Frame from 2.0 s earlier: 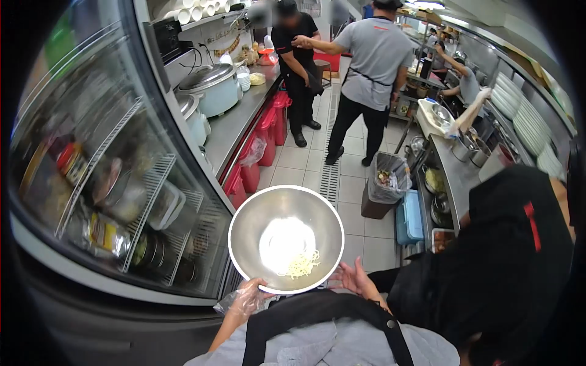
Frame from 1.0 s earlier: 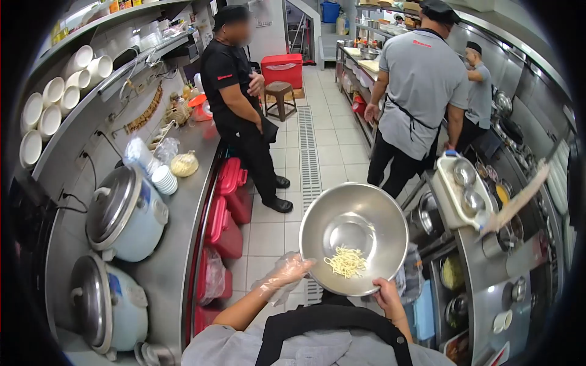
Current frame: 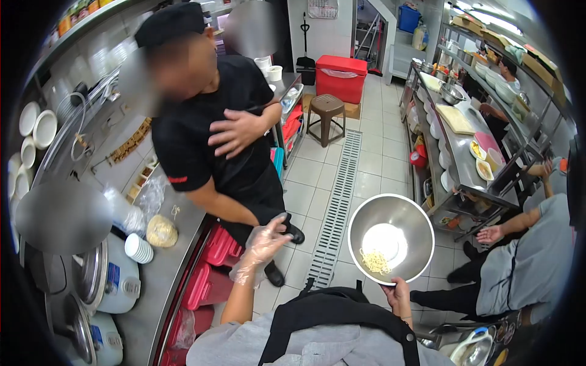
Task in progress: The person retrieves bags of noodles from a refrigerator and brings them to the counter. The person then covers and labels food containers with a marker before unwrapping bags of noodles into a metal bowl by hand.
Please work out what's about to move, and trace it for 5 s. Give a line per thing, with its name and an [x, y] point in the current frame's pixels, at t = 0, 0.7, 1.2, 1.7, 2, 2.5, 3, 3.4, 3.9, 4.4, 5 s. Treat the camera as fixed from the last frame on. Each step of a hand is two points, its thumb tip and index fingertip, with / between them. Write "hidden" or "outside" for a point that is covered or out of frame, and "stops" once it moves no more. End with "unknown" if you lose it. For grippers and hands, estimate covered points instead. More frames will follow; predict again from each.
large steel mixing bowl: [391, 239] [330, 149] [253, 173] [220, 187] [218, 190] [222, 190] [224, 184] [222, 187] [221, 190] [217, 188] [212, 188]
left hand: [289, 236]/[283, 218] [313, 180]/[302, 175] [243, 177]/[236, 189] [208, 185]/[208, 193] [190, 195]/[183, 205] [177, 209]/[174, 207] [187, 159]/[188, 157] [187, 168]/[188, 168] [164, 190]/[164, 192] [148, 204]/[144, 202] [156, 234]/[152, 243]
right hand: [392, 278]/[389, 272] [355, 159]/[351, 161] [280, 153]/[279, 159] [238, 157]/[239, 163] [232, 156]/[233, 162] [234, 159]/[236, 164] [234, 161]/[236, 165] [234, 162]/[236, 166] [233, 162]/[236, 167] [226, 161]/[228, 166] [223, 160]/[225, 165]

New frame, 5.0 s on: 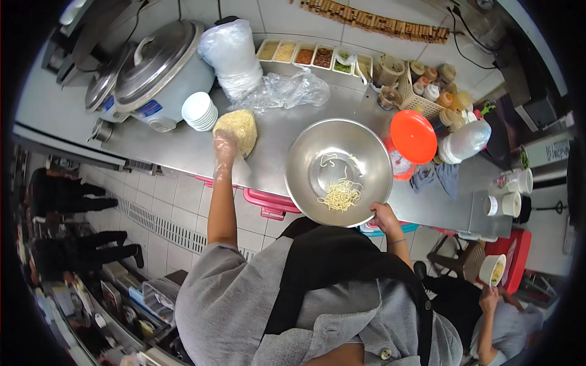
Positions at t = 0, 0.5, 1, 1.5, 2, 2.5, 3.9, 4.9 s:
left hand: [232, 131]/[221, 130] [241, 141]/[223, 144] [199, 258]/[150, 222] [212, 290]/[167, 268] [328, 232]/[336, 208] [367, 231]/[383, 216] [389, 203]/[382, 190] [441, 264]/[444, 237]
right hand: [369, 204]/[365, 201] [369, 198]/[363, 201] [379, 188]/[373, 188] [287, 226]/[266, 216] [339, 203]/[340, 207] [386, 213]/[381, 216] [407, 197]/[400, 189] [460, 200]/[453, 209]

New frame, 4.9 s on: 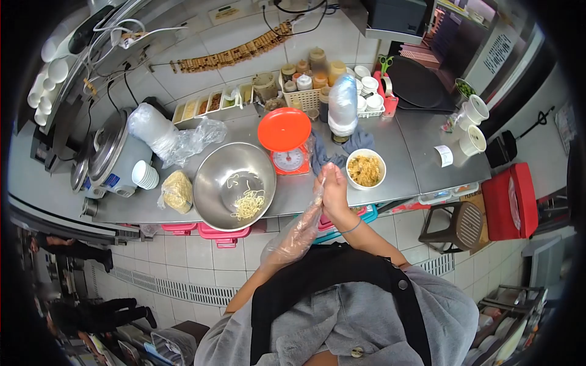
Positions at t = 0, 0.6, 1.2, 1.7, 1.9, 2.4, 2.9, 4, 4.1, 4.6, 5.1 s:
blue-gray cloth: [322, 156] [322, 156] [323, 161] [324, 195] [346, 202] [424, 152] [397, 158] stops
white paper bowl of food: [365, 169] [365, 169] [365, 169] [365, 169] [365, 169] [365, 169] [365, 169] [365, 169] [365, 169] [339, 175] [339, 174]
left hand: [316, 232]/[318, 203] [273, 235]/[270, 219] [224, 187]/[206, 181] [293, 180]/[287, 166] [335, 171]/[330, 159] [338, 163]/[333, 153] [337, 151]/[335, 145] [328, 160]/[320, 153] [335, 157]/[329, 150] [319, 163]/[312, 159] [317, 162]/[310, 161]
right hand: [328, 160]/[324, 172] [371, 127]/[364, 138] [322, 180]/[319, 170] [349, 202]/[351, 207] [368, 196]/[370, 203] [425, 121]/[419, 129] [383, 131]/[383, 131] [397, 171]/[391, 169] [396, 169]/[390, 169] [373, 151]/[367, 153] [363, 177]/[357, 179]

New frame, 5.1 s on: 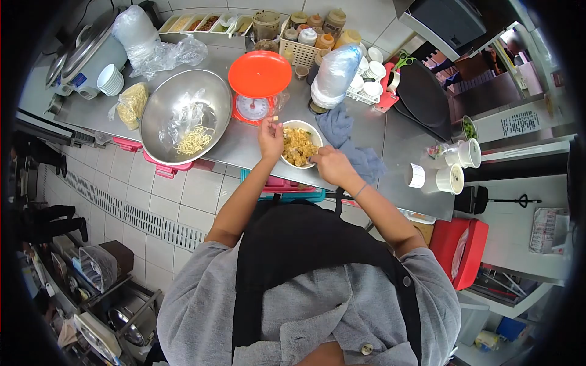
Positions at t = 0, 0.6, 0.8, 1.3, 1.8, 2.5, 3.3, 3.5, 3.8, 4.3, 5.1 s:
blue-gray cloth: [365, 164] [365, 164] [365, 164] [368, 155] [350, 156] [357, 155] [354, 156] [354, 157] [352, 156] [354, 157] [355, 160]
white paper bowl of food: [299, 145] [301, 140] [303, 134] stops
clear plastic lid: hidden hidden hidden hidden hidden hidden hidden hidden hidden outside [304, 130]
left hand: [281, 122]/[274, 118] [278, 135]/[268, 129] [278, 142]/[269, 136] [287, 147]/[273, 138] [293, 149]/[275, 140] [319, 87]/[309, 62] unknown
right hand: [322, 159]/[315, 158] [325, 153]/[320, 149] [359, 139]/[355, 135] [344, 151]/[351, 146] [358, 144]/[361, 142] [361, 156]/[368, 156] [355, 162]/[370, 154] [355, 162]/[370, 154] [355, 162]/[370, 154] [361, 159]/[382, 158] [320, 120]/[320, 116]

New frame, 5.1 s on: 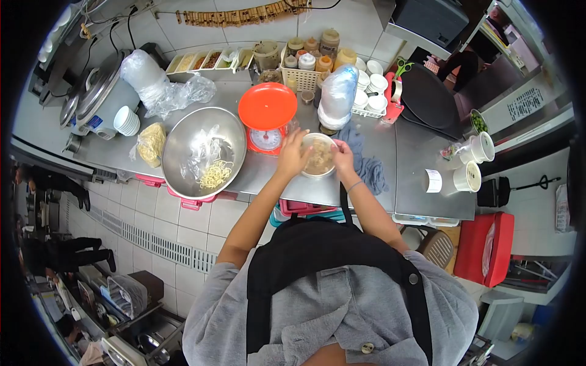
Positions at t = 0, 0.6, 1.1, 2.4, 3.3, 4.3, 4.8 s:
white paper bowl of food: [317, 156] [317, 156] [332, 166] [401, 154] stops
clear plastic lid: [317, 154] [318, 155] [333, 166] [404, 153] stops
strip of clear tape: hidden hidden hidden [398, 106] [409, 132] [413, 135] [403, 143]
left hand: [311, 146]/[306, 129] [316, 149]/[309, 129] [333, 160]/[328, 138] [394, 98]/[390, 102] [398, 112]/[383, 98] [399, 108]/[380, 102] [388, 114]/[381, 98]
right hand: [331, 142]/[330, 138] [323, 146]/[334, 132] [329, 235]/[325, 234] [408, 106]/[406, 113] [412, 162]/[411, 165] [430, 157]/[429, 162] [421, 162]/[421, 167]

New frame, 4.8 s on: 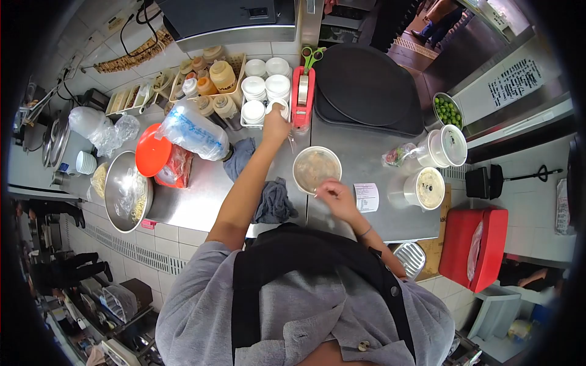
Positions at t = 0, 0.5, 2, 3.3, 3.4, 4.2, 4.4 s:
black marker pen: hidden hidden [268, 94] [324, 171] [324, 170] [325, 172] [330, 170]
left hand: [290, 124]/[278, 106] [281, 167]/[267, 154] [227, 197]/[217, 182] [224, 217]/[216, 205] stops
right hand: [318, 189]/[319, 194] [348, 169]/[351, 175] [259, 96]/[263, 91] [305, 165]/[307, 161] [305, 165]/[308, 162] [311, 167]/[313, 164] [313, 166]/[314, 164]

